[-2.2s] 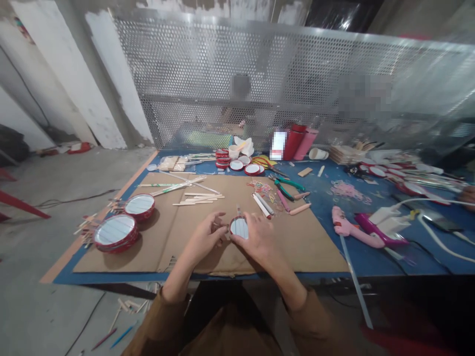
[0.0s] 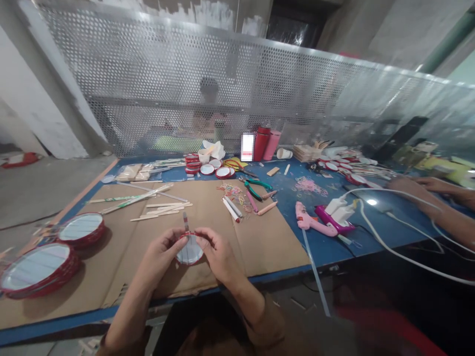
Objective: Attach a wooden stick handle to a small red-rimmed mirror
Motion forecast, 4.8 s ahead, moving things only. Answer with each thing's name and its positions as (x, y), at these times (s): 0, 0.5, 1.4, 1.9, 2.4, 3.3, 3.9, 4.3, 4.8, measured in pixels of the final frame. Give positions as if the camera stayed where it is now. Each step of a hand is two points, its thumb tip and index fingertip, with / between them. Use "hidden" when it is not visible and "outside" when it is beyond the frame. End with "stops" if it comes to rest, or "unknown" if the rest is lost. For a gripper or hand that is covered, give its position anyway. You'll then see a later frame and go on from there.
small red-rimmed round mirror: (189, 249) (190, 252) (188, 255) (192, 240) (189, 241) (188, 247) stops
right hand: (197, 238)/(191, 232) (196, 237)/(191, 233) (188, 240)/(186, 239) (195, 228)/(193, 229) (191, 229)/(191, 229) (202, 223)/(204, 215) (252, 198)/(260, 191) (194, 224)/(193, 229) (189, 229)/(190, 231)

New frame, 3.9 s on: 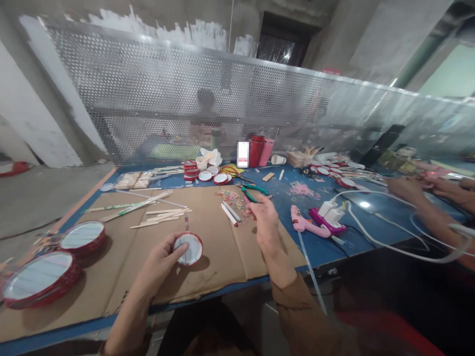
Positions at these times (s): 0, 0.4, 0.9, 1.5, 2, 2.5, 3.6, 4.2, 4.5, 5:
small red-rimmed round mirror: (188, 249) (190, 249) (190, 251) (192, 259) (194, 259) stops
right hand: (249, 203)/(256, 196) (195, 229)/(193, 234) (190, 233)/(191, 236) (213, 222)/(216, 212) (241, 193)/(245, 187) (186, 206)/(184, 207) (225, 194)/(226, 192) (244, 186)/(243, 189) (246, 182)/(246, 186) (242, 204)/(244, 207)

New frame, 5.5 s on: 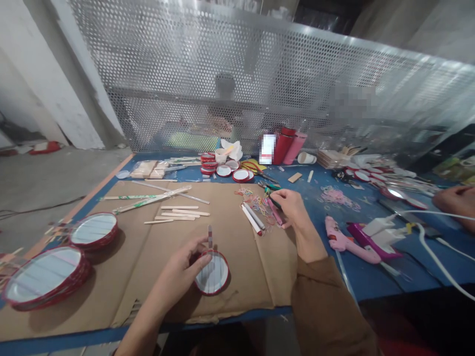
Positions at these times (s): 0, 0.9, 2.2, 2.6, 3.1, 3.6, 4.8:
left hand: (210, 254)/(212, 239) (211, 253)/(213, 237) (212, 249)/(216, 237) (200, 244)/(207, 231) (208, 246)/(212, 241) (207, 246)/(212, 243) (199, 246)/(210, 249)
right hand: (273, 194)/(270, 196) (276, 190)/(270, 189) (210, 224)/(215, 232) (220, 217)/(229, 225) (224, 221)/(228, 226) (226, 217)/(227, 221) (204, 207)/(202, 210)

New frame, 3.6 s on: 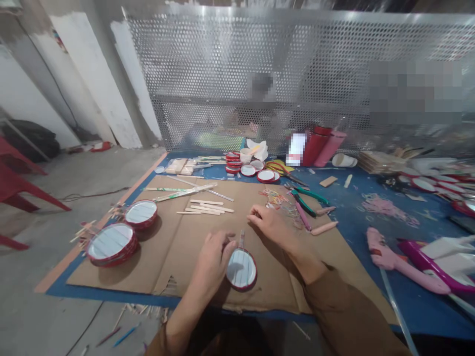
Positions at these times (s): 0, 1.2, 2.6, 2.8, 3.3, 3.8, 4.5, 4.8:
left hand: (232, 241)/(236, 238) (225, 239)/(234, 243) stops
right hand: (250, 216)/(251, 220) (229, 204)/(227, 207) (233, 191)/(230, 195) (215, 186)/(214, 190) (194, 183)/(194, 182) (200, 187)/(199, 187) (202, 195)/(202, 196) (194, 216)/(196, 218)

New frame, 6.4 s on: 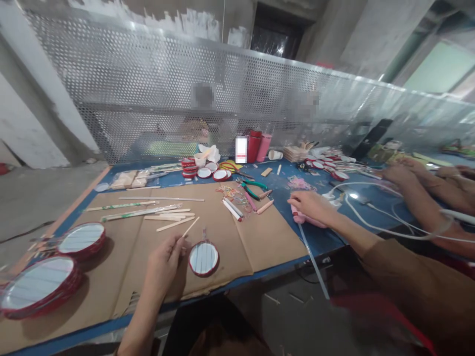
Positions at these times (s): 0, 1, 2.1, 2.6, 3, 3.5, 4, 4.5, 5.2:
short wooden stick: (189, 228) (187, 229) (183, 228) (189, 228) (197, 236) (200, 242) (203, 245) (202, 244) (206, 247)
green-handled cutting pliers: (252, 187) (248, 184) (229, 200) (252, 203) (238, 267) (226, 279) (222, 283) stops
left hand: (184, 239)/(187, 240) (182, 237)/(184, 240) (181, 236)/(185, 238) (183, 238)/(188, 240) (188, 244)/(191, 251) (188, 249)/(192, 257) (192, 252)/(196, 261) (190, 251)/(195, 260) (192, 255)/(197, 263)
right hand: (289, 199)/(291, 204) (243, 189)/(249, 183) (222, 197)/(225, 197) (251, 197)/(244, 198) (234, 270)/(229, 263) (219, 286)/(216, 274) (216, 291)/(213, 281) (217, 291)/(215, 280) (218, 291)/(213, 283)

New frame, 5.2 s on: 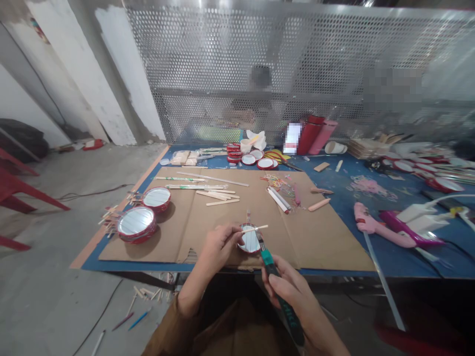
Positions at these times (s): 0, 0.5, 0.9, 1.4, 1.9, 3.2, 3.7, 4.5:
short wooden stick: (253, 229) (252, 230) (250, 231) (249, 231) (249, 230) (246, 230) (245, 228) (241, 232)
green-handled cutting pliers: (271, 267) (269, 267) (267, 267) (266, 267) (267, 266) (263, 268) (261, 266) (256, 265)
right hand: (266, 272)/(257, 264) (264, 274)/(256, 258) (262, 275)/(256, 260) (262, 275)/(255, 258) (261, 276)/(255, 259) (259, 277)/(252, 258) (255, 270)/(248, 258) (250, 276)/(243, 260)

